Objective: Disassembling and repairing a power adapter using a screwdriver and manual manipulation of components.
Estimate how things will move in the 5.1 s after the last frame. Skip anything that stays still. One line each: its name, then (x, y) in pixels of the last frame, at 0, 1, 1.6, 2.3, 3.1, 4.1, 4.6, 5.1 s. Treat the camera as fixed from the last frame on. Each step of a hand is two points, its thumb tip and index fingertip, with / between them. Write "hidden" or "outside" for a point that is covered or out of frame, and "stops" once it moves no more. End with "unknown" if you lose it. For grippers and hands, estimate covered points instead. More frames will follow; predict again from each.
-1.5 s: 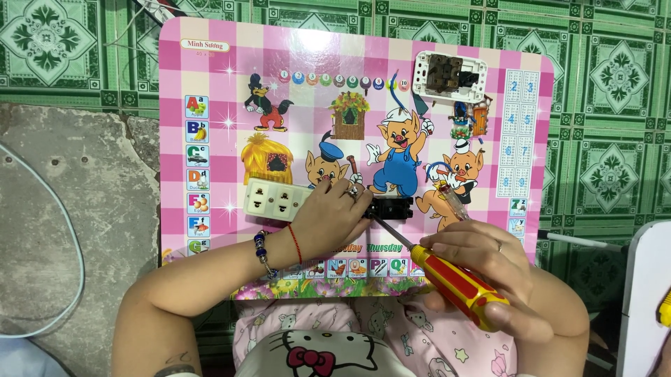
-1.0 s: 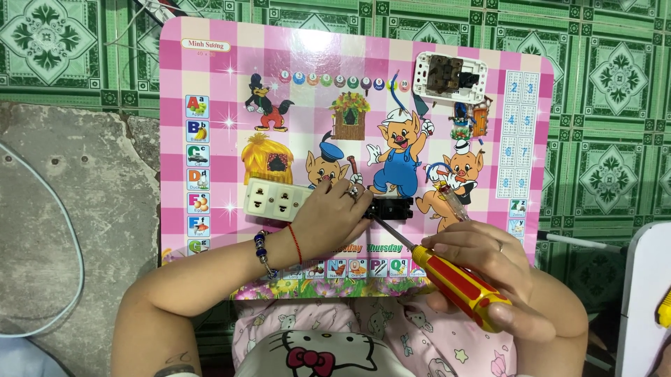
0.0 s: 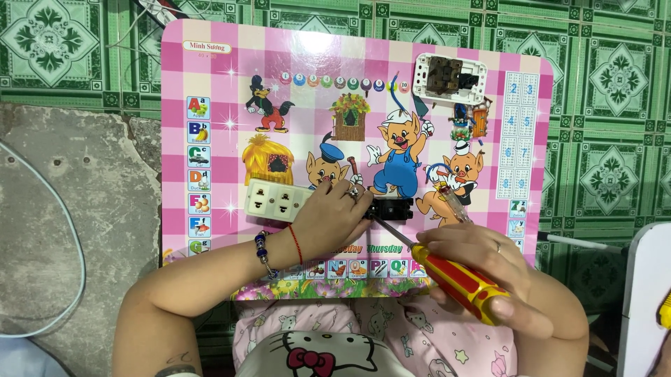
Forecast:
red and yellow screwdriver: (446, 274) (446, 273) (449, 273) (455, 267) (440, 278) (481, 288) (519, 238) (494, 207)
right hand: (445, 289)/(436, 246) (425, 291)/(459, 260) (425, 293)/(442, 246) (427, 287)/(462, 247) (401, 272)/(413, 253) (604, 349)/(456, 268) (488, 226)/(506, 219) (470, 217)/(493, 198)

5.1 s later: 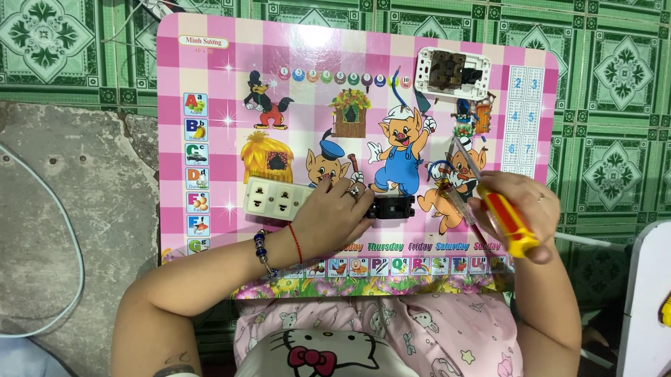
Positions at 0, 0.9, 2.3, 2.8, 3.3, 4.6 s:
red and yellow screwdriver: (497, 205) (471, 162) (499, 149) (507, 142) (532, 127) (532, 128)
left hand: (374, 221)/(368, 194) (371, 218)/(372, 194) (350, 206)/(361, 205) (354, 207)/(361, 207) stops
right hand: (473, 215)/(496, 196) (455, 178)/(458, 159) (485, 156)/(498, 141) (500, 149)/(513, 137) (521, 121)/(540, 121) (502, 151)/(509, 145)

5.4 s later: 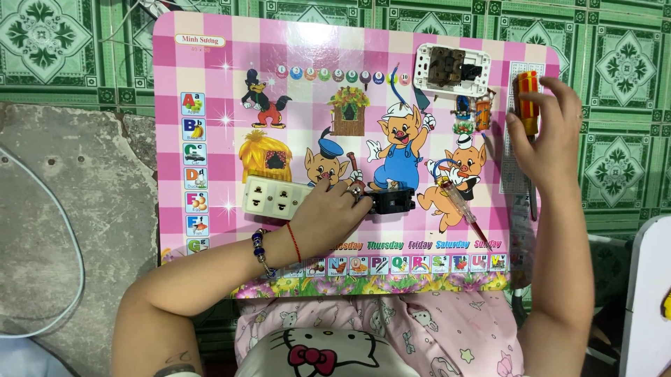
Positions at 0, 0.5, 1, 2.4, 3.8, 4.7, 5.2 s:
open white socket housing: (452, 70) (446, 70) (453, 127) (386, 210) (386, 208) stops
black switch block with wires: (386, 201) (389, 202) (385, 201) (362, 145) stops
short blue wire: (393, 82) (393, 82) (393, 82) (393, 82) (433, 187) (402, 206) (396, 211)
left hand: (354, 206)/(360, 204) (355, 206)/(360, 206) (349, 207)/(358, 205) (378, 216)/(376, 186) (378, 221)/(384, 186) (377, 230)/(386, 187) (362, 185)/(366, 147)
right hand: (512, 115)/(525, 95) (444, 103)/(447, 45) (442, 155)/(471, 106) (448, 107)/(448, 103) (431, 184)/(425, 180) (408, 199)/(404, 200) (405, 208)/(400, 207)

